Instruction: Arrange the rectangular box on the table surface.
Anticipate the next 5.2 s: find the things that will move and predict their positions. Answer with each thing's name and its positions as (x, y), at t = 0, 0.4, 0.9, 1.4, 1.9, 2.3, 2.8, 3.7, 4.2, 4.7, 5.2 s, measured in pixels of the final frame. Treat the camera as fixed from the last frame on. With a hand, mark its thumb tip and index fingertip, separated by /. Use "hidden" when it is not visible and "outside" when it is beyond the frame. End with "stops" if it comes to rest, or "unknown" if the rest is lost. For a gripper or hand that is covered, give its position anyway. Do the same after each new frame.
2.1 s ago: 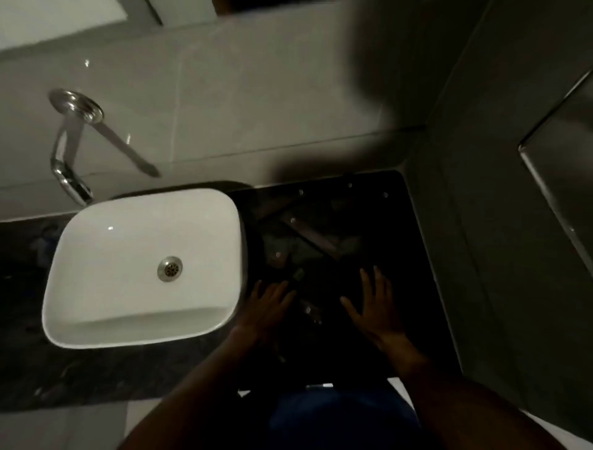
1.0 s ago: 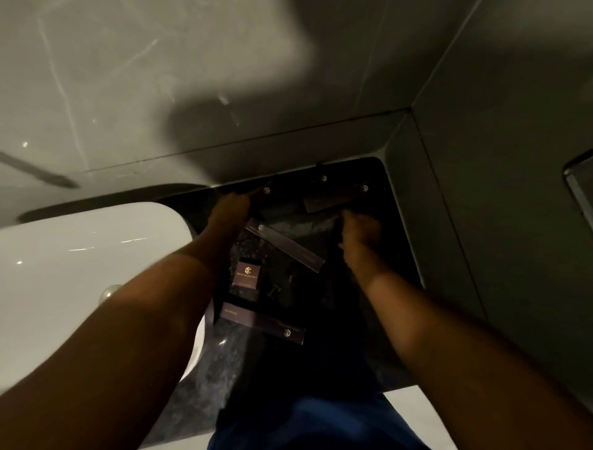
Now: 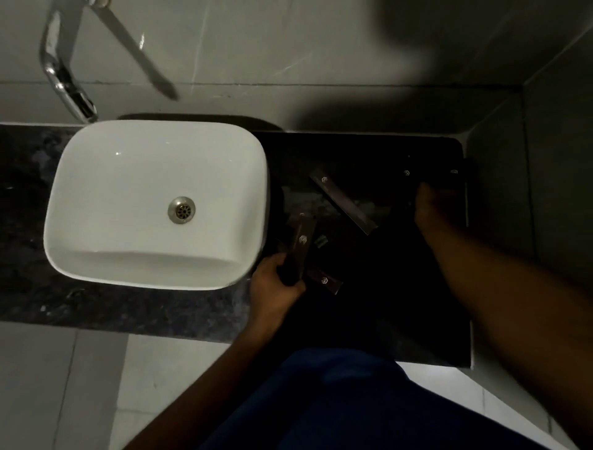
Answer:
long purple-brown box: (300, 247) (264, 296) (296, 273) (303, 270) (303, 267) (301, 279) stops
long purple-brown box: (445, 178) (331, 281) (335, 270) (329, 270) (329, 270) (331, 278) stops
slim long brown box: (320, 277) (320, 277) (320, 277) (320, 277) (320, 277) (334, 225) (338, 224) (341, 244) (381, 280) (371, 289) (363, 305)
slim long brown box: (344, 202) (344, 202) (344, 202) (344, 202) (344, 202) (339, 193) (351, 197) (396, 285) (420, 293) (404, 323) (422, 311)
left hand: (301, 284)/(295, 263) (267, 326)/(259, 318) (305, 293)/(292, 276) (314, 284)/(299, 267) (315, 275)/(296, 266) (312, 225)/(317, 213) (319, 219)/(324, 210) (342, 268)/(331, 261) (390, 299)/(374, 299) (377, 309)/(369, 299) (372, 320)/(358, 310)
right hand: (426, 180)/(440, 192) (324, 305)/(339, 283) (318, 281)/(342, 273) (316, 282)/(336, 268) (322, 269)/(347, 264) (351, 204)/(354, 186) (359, 209)/(369, 197) (400, 281)/(390, 266) (400, 306)/(413, 293) (424, 306)/(429, 289) (420, 300)/(408, 281)

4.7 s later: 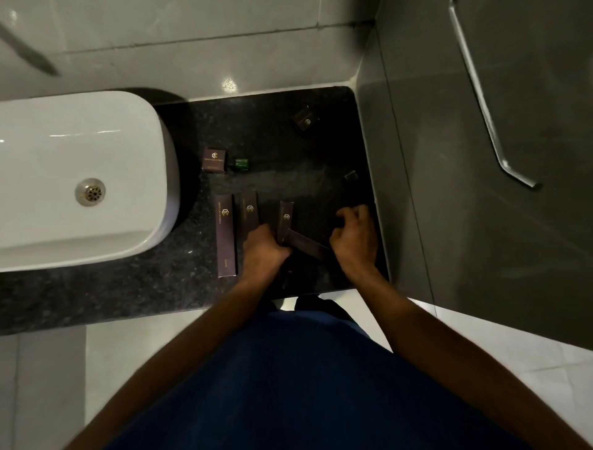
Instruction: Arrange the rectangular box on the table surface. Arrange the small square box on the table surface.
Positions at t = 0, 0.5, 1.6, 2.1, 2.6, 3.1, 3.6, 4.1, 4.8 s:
slim long brown box: (284, 227) (279, 243) (310, 219) (310, 227) stops
slim long brown box: (311, 247) (322, 229) (331, 213) (328, 217) stops
small square brown box: (214, 160) (214, 160) (214, 160) (215, 159) (236, 166) (220, 164) stops
small square brown box: (305, 118) (305, 118) (305, 118) (305, 118) (300, 115) (241, 161) (243, 160) stops
small green bottle: (240, 164) (240, 164) (240, 164) (240, 164) (240, 164) (252, 162) (263, 160) (274, 159) (303, 155)
left hand: (294, 245)/(286, 238) (292, 256)/(277, 250) (324, 230)/(309, 222) (213, 164)/(207, 148) (238, 169)/(232, 161) (221, 159)/(218, 162) (224, 167)/(220, 165) (241, 179)/(234, 144) (303, 164)/(299, 157)
right hand: (335, 233)/(338, 218) (328, 227)/(317, 214) (321, 229)/(331, 214) (313, 155)/(314, 148) (287, 120)/(304, 106) (245, 173)/(231, 138) (249, 176)/(227, 119) (279, 164)/(276, 152) (348, 178)/(342, 175)

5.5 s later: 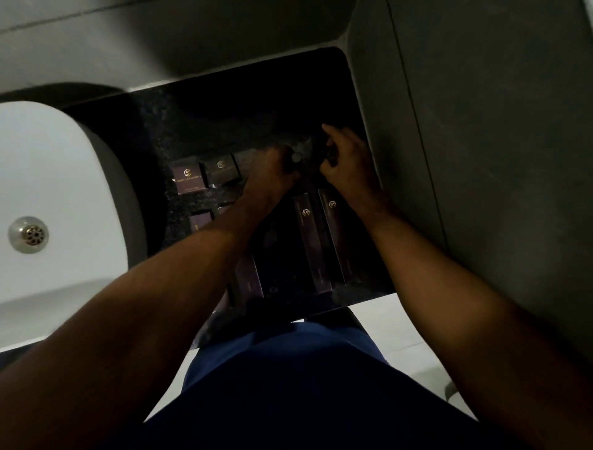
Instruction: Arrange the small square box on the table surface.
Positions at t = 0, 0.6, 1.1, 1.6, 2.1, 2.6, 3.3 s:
long purple-brown box: (203, 223) (203, 223) (203, 223) (203, 223) (203, 223) (210, 242) (222, 260)
long purple-brown box: (246, 274) (246, 274) (246, 274) (246, 274) (246, 274) (239, 256) (248, 256)
slim long brown box: (313, 242) (313, 242) (313, 242) (314, 242) (315, 228) (315, 218) (315, 218)
slim long brown box: (339, 235) (339, 235) (339, 235) (336, 230) (338, 218) stops
left hand: (297, 173)/(292, 161) (296, 171)/(293, 158) (298, 170)/(295, 151) (313, 208)/(294, 197) (316, 197)/(301, 187) (226, 231)/(216, 226) (209, 238)/(188, 219)
right hand: (329, 162)/(327, 127) (330, 169)/(322, 146) (323, 164)/(322, 146) (326, 222)/(340, 198) (329, 207)/(337, 188) (258, 241)/(267, 218) (243, 226)/(256, 195)

